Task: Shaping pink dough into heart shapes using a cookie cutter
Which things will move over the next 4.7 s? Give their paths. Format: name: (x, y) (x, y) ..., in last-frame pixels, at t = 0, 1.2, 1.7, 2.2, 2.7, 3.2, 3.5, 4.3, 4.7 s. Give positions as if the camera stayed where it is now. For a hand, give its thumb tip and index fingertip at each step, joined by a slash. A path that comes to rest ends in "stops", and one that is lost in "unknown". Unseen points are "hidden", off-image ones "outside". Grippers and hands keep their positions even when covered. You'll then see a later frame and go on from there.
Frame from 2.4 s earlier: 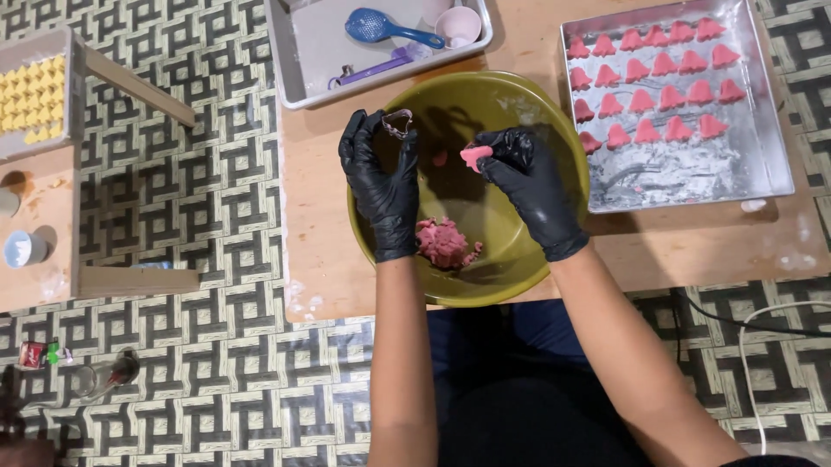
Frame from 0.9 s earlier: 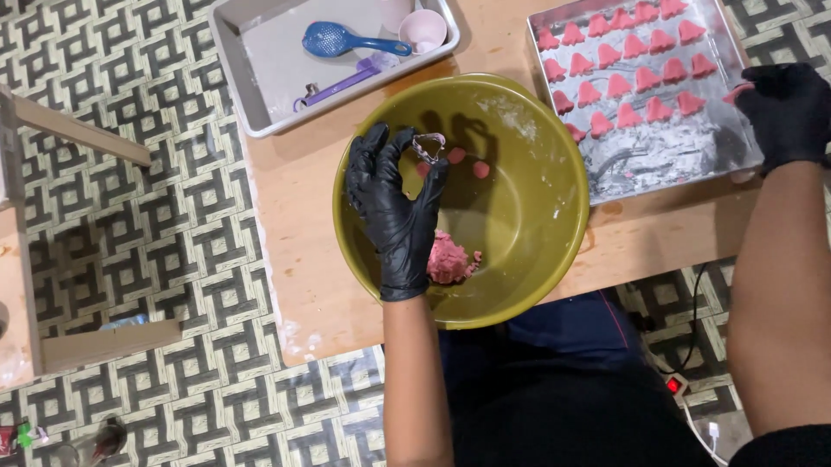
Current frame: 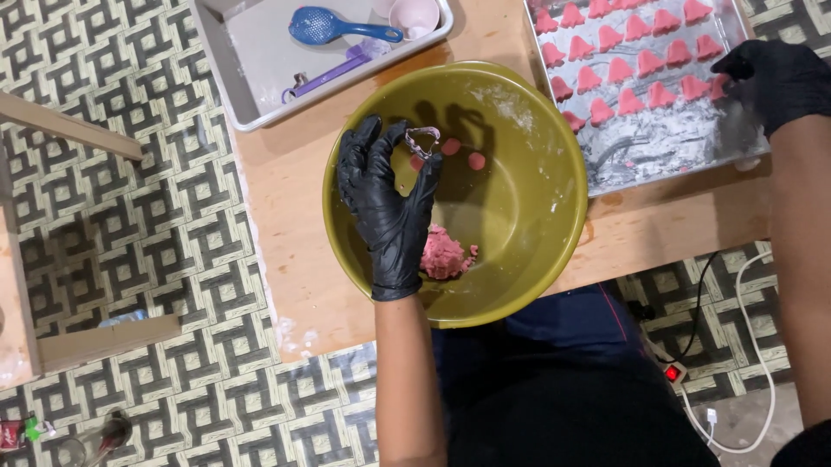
small metal cookie cutter: (422, 141) (416, 135) (413, 151) (404, 152) stops
pink dough cutout: (719, 86) (740, 85) stops
small pink dough piece: (476, 161) (476, 161) (460, 155) (443, 150) (436, 129) (441, 132) (432, 132) (450, 113) (453, 118)
left hand: (436, 162)/(403, 130) (431, 157)/(396, 128) (429, 163)/(396, 139) (420, 163)/(388, 140) stops
right hand: (735, 87)/(726, 69) (527, 115)/(522, 82) (475, 162)/(481, 146) (447, 146)/(440, 136) (434, 133)/(429, 109) (443, 120)/(440, 111) (426, 143)/(424, 123) (444, 124)/(443, 99) (443, 121)/(444, 106)

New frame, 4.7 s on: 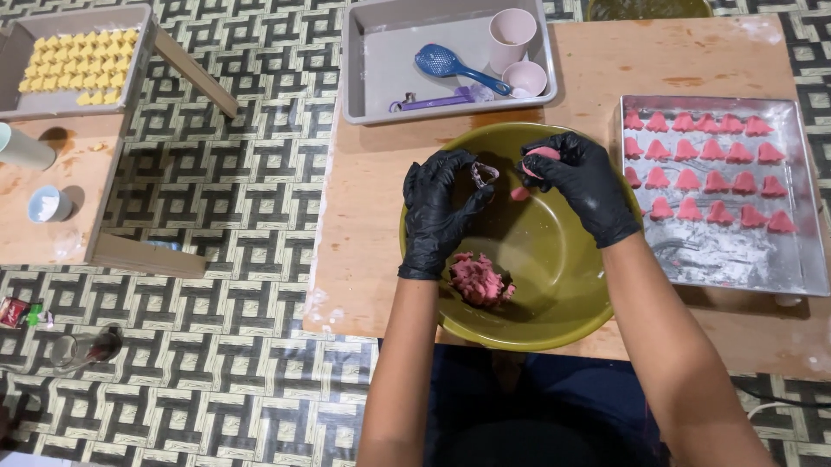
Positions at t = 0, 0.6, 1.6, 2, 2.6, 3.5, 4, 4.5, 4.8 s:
small pink dough piece: (540, 160) (532, 158) (548, 146) (548, 145) (549, 138) (538, 142) (548, 147) (554, 147) (545, 155)
right hand: (528, 161)/(531, 151) (538, 149)/(531, 148) (558, 134)/(548, 133) (557, 133)/(550, 129) (550, 143)/(550, 130) (558, 138)/(545, 133) (546, 150)/(543, 133) (551, 139)/(548, 135) (555, 138)/(546, 140)

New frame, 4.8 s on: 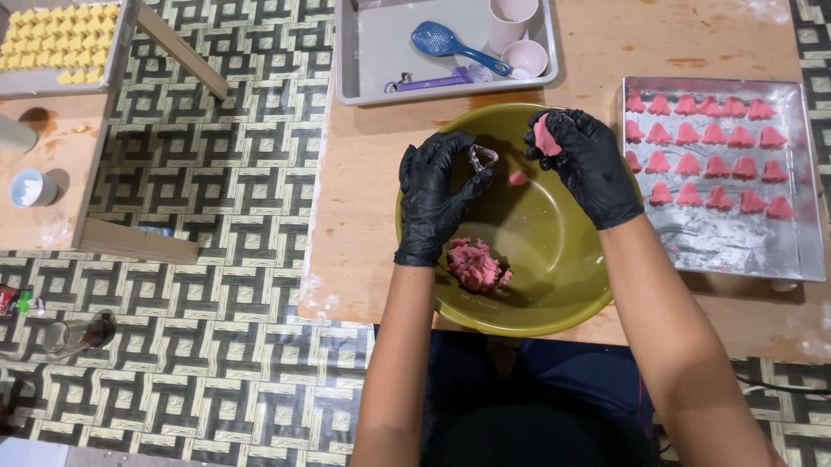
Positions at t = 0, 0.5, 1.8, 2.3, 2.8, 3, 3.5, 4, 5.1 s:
small metal cookie cutter: (483, 157) (499, 162) (500, 153) (497, 156) (499, 153) (503, 152) (508, 163) (506, 164) (479, 144)
small pink dough piece: (547, 135) (502, 161) (502, 154) (499, 156) (502, 153) (505, 152) (509, 163) (507, 164) (479, 144)
left hand: (492, 172)/(471, 142) (504, 179)/(492, 140) (496, 166)/(489, 135) (497, 163)/(489, 140) (495, 161)/(487, 135) (500, 166)/(495, 135) (502, 176)/(498, 143) (502, 172)/(493, 145) (490, 157)/(465, 127)
right hand: (558, 117)/(547, 120) (551, 119)/(504, 141) (540, 141)/(506, 142) (519, 173)/(488, 158) (553, 123)/(503, 137) (553, 117)/(504, 132) (526, 178)/(508, 154) (530, 161)/(515, 152) (480, 249)/(478, 229)

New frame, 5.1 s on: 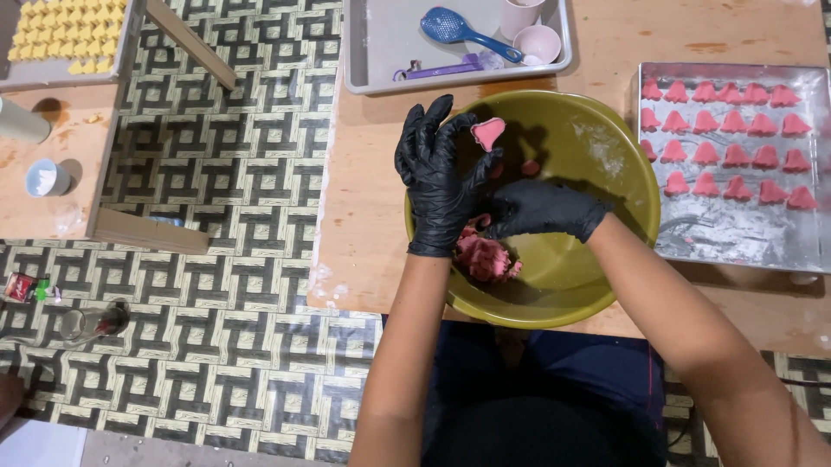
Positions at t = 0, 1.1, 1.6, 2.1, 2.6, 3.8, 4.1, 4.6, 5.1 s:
small metal cookie cutter: (488, 132) (490, 133) (490, 133) (508, 149) (509, 154) (508, 158) (507, 160) (505, 155) (491, 136)
small pink dough piece: (488, 132) (490, 133) (490, 133) (510, 148) (513, 149) (504, 158) (502, 160) (497, 157) (510, 141)
left hand: (499, 146)/(474, 115) (502, 149)/(473, 118) (499, 148)/(473, 117) (504, 166)/(494, 128) (507, 164)/(503, 131) (511, 166)/(506, 136) (511, 166)/(506, 136) (510, 167)/(499, 133) (502, 151)/(478, 118)
right hand: (490, 240)/(487, 220) (488, 237)/(488, 220) (495, 215)/(493, 189) (511, 144)/(509, 133) (507, 148)/(508, 141) (510, 153)/(507, 144) (507, 154)/(504, 145) (519, 149)/(513, 149) (527, 162)/(509, 140)

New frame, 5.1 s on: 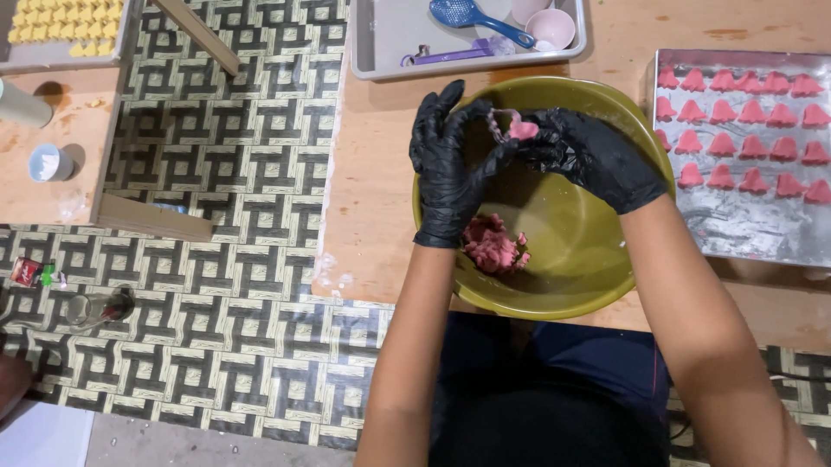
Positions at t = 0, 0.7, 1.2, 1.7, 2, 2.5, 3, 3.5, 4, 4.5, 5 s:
small pink dough piece: (522, 130) (747, 87) (683, 207) hidden hidden hidden hidden hidden hidden hidden hidden
small pink dough piece: (549, 162) (549, 162) (549, 162) (549, 162) (549, 162) (549, 162) (545, 148) (541, 131) (551, 115) (547, 120) (555, 109)
left hand: (513, 141)/(489, 105) (497, 142)/(477, 112) (502, 145)/(485, 116) (506, 146)/(489, 120) (506, 142)/(489, 117) (504, 141)/(488, 121) (504, 135)/(485, 126) (494, 132)/(482, 129) (498, 133)/(484, 126) (504, 139)/(489, 128) (504, 151)/(488, 129)
right hand: (539, 153)/(520, 129) (750, 111)/(768, 85) (693, 216)/(699, 192) (680, 211)/(680, 194) (685, 200)/(687, 187) (589, 138)/(589, 120) (543, 178)/(543, 167) (547, 130)/(539, 127) (547, 123)/(540, 123) (555, 108)/(546, 112) (557, 123)/(546, 102)

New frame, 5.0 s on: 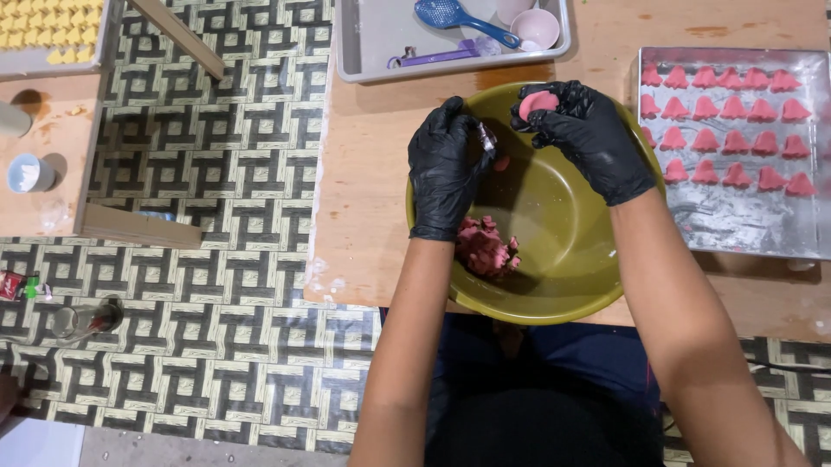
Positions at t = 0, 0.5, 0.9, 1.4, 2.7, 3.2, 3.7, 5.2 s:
small metal cookie cutter: (486, 136) (486, 137) (486, 137) (485, 138) (485, 135) (485, 134) (485, 135) (501, 130)
small pink dough piece: (538, 105) (544, 91) (554, 90) (557, 98) (542, 96) (545, 89) (557, 92) (505, 128)
left hand: (488, 148)/(472, 126) (494, 152)/(472, 124) (495, 153)/(471, 120) (494, 152)/(468, 118) (491, 149)/(467, 115) (493, 150)/(468, 116) (492, 150)/(467, 117) (508, 147)/(491, 108)
right hand: (540, 119)/(528, 99) (548, 108)/(540, 82) (550, 106)/(548, 79) (553, 101)/(549, 86) (550, 100)/(537, 85) (546, 110)/(540, 79) (549, 100)/(545, 84) (516, 131)/(515, 115)

